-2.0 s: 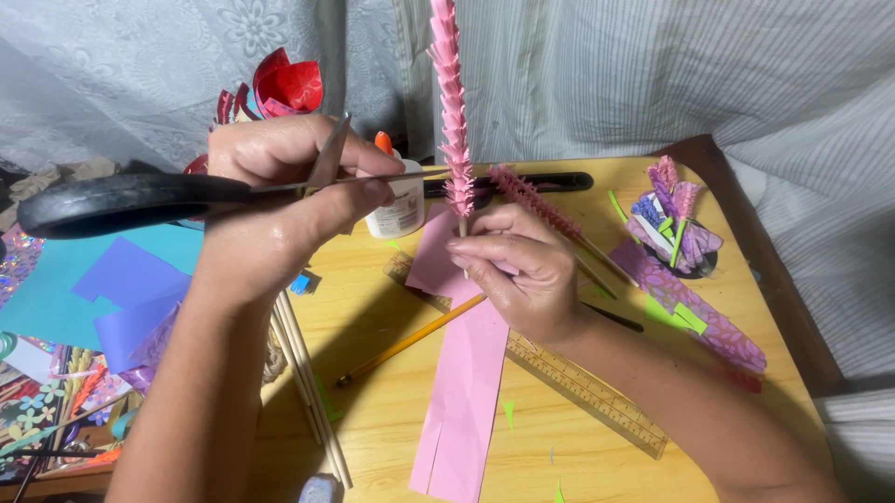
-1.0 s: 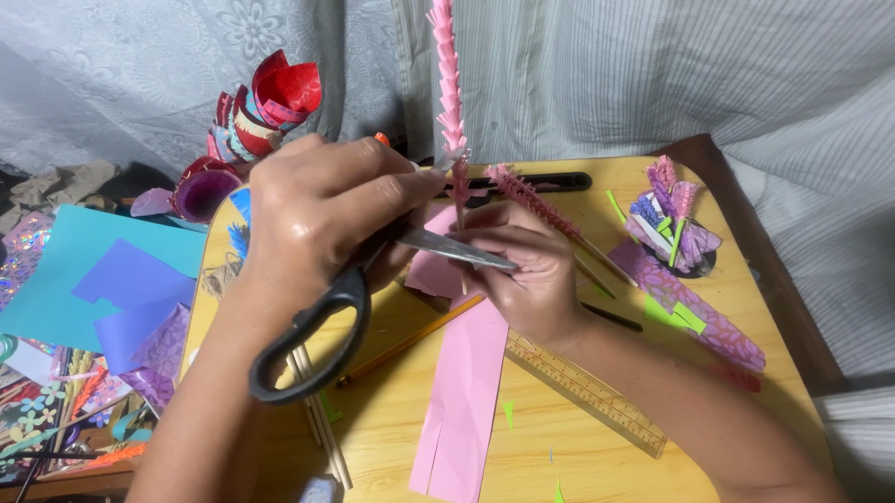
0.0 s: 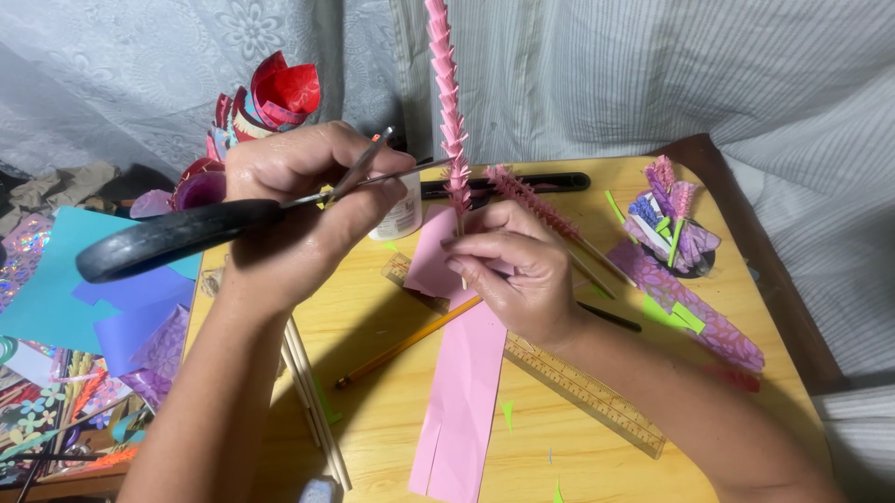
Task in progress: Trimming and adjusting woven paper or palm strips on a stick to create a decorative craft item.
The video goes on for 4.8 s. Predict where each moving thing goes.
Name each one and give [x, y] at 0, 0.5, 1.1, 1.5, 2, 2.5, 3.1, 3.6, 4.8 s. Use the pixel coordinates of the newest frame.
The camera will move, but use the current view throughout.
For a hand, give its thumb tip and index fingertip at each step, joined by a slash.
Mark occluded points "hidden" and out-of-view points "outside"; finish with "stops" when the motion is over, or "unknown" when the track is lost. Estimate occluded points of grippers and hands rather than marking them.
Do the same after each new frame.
black-handled scissors: [273, 211] [361, 253] [288, 174] [301, 176] [307, 183] [295, 182] [328, 217] [304, 201] [319, 211]
pink fringed paper flower on a stick: [453, 133] [456, 130] [453, 152] [457, 155] [452, 153] [451, 153] [450, 152] [449, 151] [440, 152]
left hand: [397, 182]/[402, 169] [437, 201]/[439, 184] [388, 172]/[393, 159] [390, 179]/[399, 170] [402, 180]/[409, 173] [392, 177]/[401, 163] [402, 194]/[423, 178] [392, 178]/[402, 172] [404, 189]/[416, 173]
right hand: [454, 255]/[451, 243] [458, 252]/[451, 239] [445, 252]/[435, 235] [445, 255]/[435, 241] [444, 254]/[435, 242] [446, 253]/[437, 242] [443, 255]/[436, 243] [444, 254]/[437, 240] [439, 260]/[435, 249]

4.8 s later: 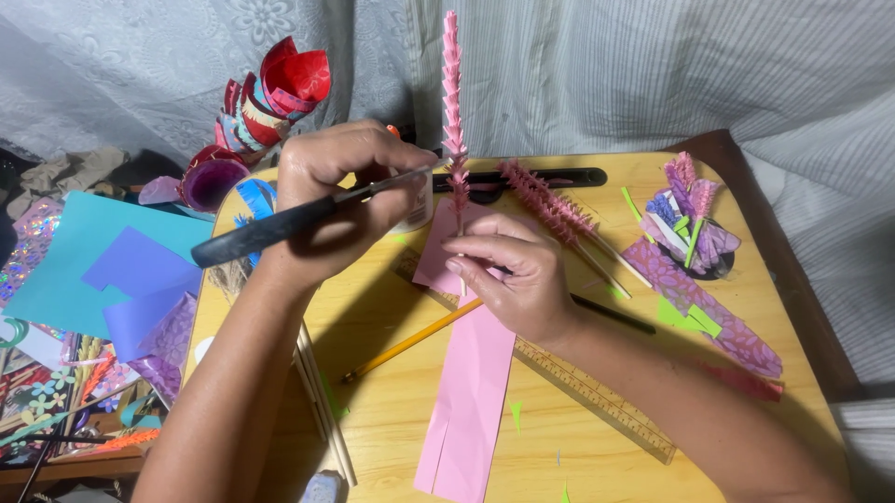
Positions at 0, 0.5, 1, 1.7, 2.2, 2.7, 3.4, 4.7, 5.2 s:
black-handled scissors: [329, 205] [305, 195] [331, 208] [305, 195] [306, 199] [320, 204] [316, 203] [299, 197] [320, 206]
left hand: [417, 184]/[431, 168] [405, 170]/[409, 169] [419, 190]/[432, 171] [403, 169]/[408, 168] [403, 171]/[409, 167] [410, 179]/[421, 171] [412, 181]/[422, 172] [411, 176]/[411, 169] [417, 181]/[425, 171]

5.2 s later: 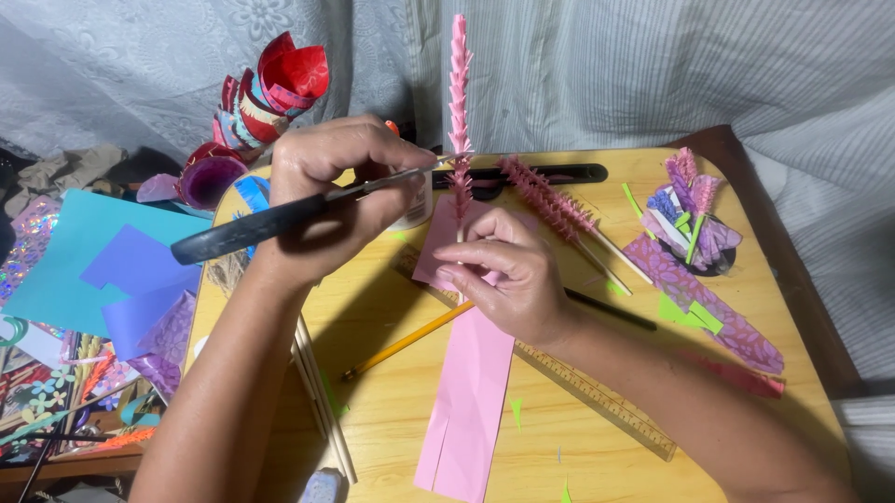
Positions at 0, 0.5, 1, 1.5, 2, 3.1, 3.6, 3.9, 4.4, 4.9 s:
black-handled scissors: [319, 203] [284, 181] [284, 181] [287, 186] [293, 179] [277, 186] [297, 266] [333, 300] [321, 307] [321, 309]
pink fringed paper flower on a stick: [460, 148] [485, 143] [488, 151] [499, 176] [475, 155] [479, 138] [497, 223] [487, 226] [477, 235] [478, 236]
left hand: [417, 176]/[425, 167] [395, 153]/[396, 138] [394, 155]/[395, 140] [407, 182]/[411, 174] [403, 171]/[411, 161] [401, 150]/[403, 129] [404, 235]/[403, 209] [422, 273]/[420, 248] [411, 274]/[406, 255] [414, 282]/[408, 268]
right hand: [443, 266]/[439, 251] [459, 246]/[455, 224] [460, 244]/[485, 234] [454, 254]/[453, 243] [447, 264]/[443, 255] [459, 264]/[458, 247] [491, 330]/[487, 313] [486, 333]/[484, 317] [483, 338]/[478, 320] [486, 338]/[479, 322]

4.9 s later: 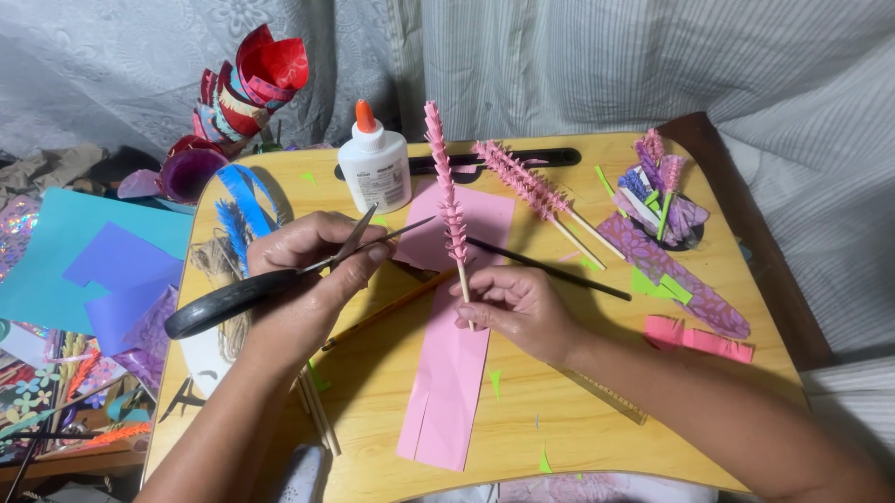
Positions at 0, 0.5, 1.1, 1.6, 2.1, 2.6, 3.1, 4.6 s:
pink fringed paper flower on a stick: [452, 212] [450, 214] [447, 219] [443, 223] stops

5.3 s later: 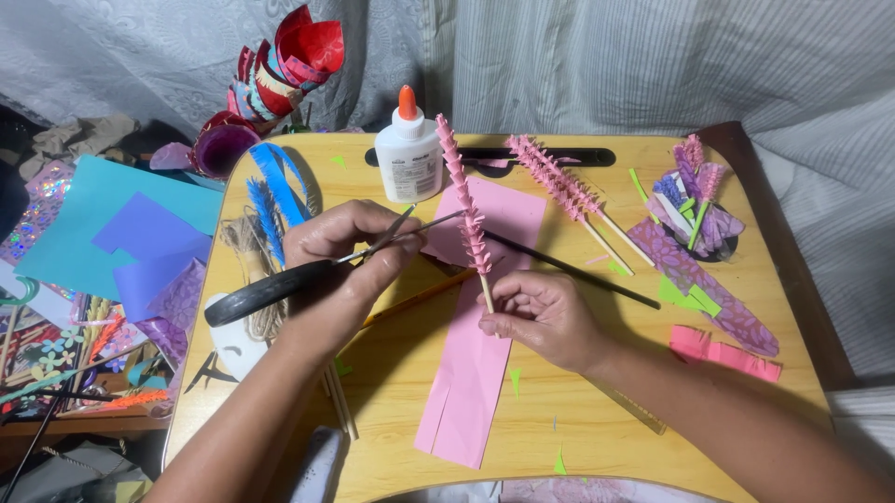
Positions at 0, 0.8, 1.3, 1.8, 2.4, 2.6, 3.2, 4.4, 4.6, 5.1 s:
black-handled scissors: [333, 265] [341, 277] [334, 274] [329, 268] [314, 262] [311, 262] [314, 264] [331, 267] stops
pink fringed paper flower on a stick: [470, 221] [469, 222] [469, 221] [474, 219] [468, 209] [479, 195] [568, 200] [532, 196] [533, 196] [521, 201]
left hand: [411, 242]/[413, 235] [421, 249]/[423, 239] [418, 246]/[419, 235] [411, 240]/[412, 230] [399, 233]/[395, 227] [396, 230]/[390, 223] [402, 237]/[396, 229] [413, 245]/[409, 234] stops
right hand: [480, 323]/[484, 306] [479, 325]/[487, 304] [478, 328]/[491, 305] [480, 329]/[494, 307] [484, 317]/[486, 290] [491, 303]/[487, 280] [505, 284]/[491, 260] [511, 281]/[485, 255] [515, 277]/[485, 257] [508, 279]/[485, 282]

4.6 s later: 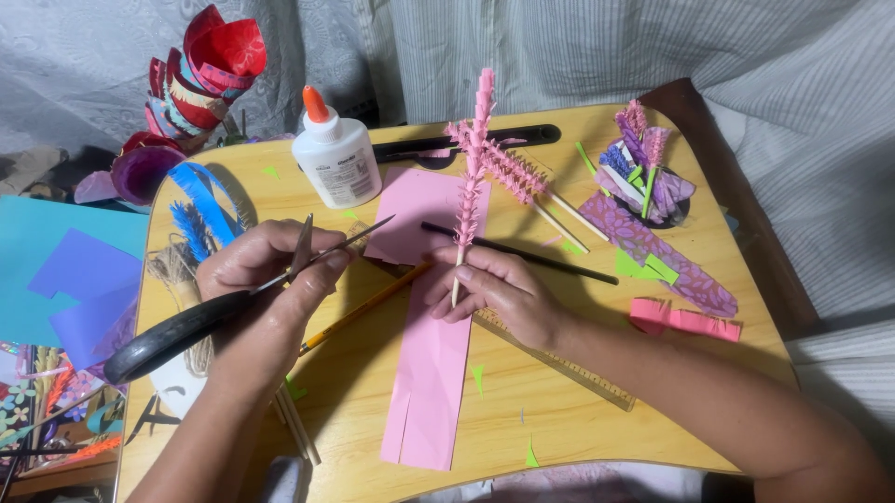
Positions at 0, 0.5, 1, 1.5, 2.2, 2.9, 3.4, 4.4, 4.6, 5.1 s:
black-handled scissors: [249, 295] [253, 296] [256, 302] [258, 313] [258, 309] [254, 311] [247, 316] [242, 311] [250, 312] [238, 312]
pink fringed paper flower on a stick: [471, 186] [459, 193] [446, 206] [432, 223] [429, 230] [426, 234] [426, 235] [419, 237] stops
left hand: [340, 257]/[333, 245] [343, 257]/[337, 249] [350, 264]/[344, 256] [351, 272]/[351, 266] [348, 268]/[349, 264] [343, 270]/[346, 267] [340, 270]/[340, 263] [336, 262]/[332, 258] [340, 265]/[338, 262] [332, 260]/[328, 259]
right hand: [462, 273]/[433, 255] [455, 276]/[435, 281] [448, 289]/[448, 302] [442, 304]/[446, 315] [441, 307]/[449, 319] [442, 309]/[449, 319] [442, 312]/[448, 317] [438, 317]/[439, 316] [437, 320]/[440, 317] [437, 325]/[445, 319]

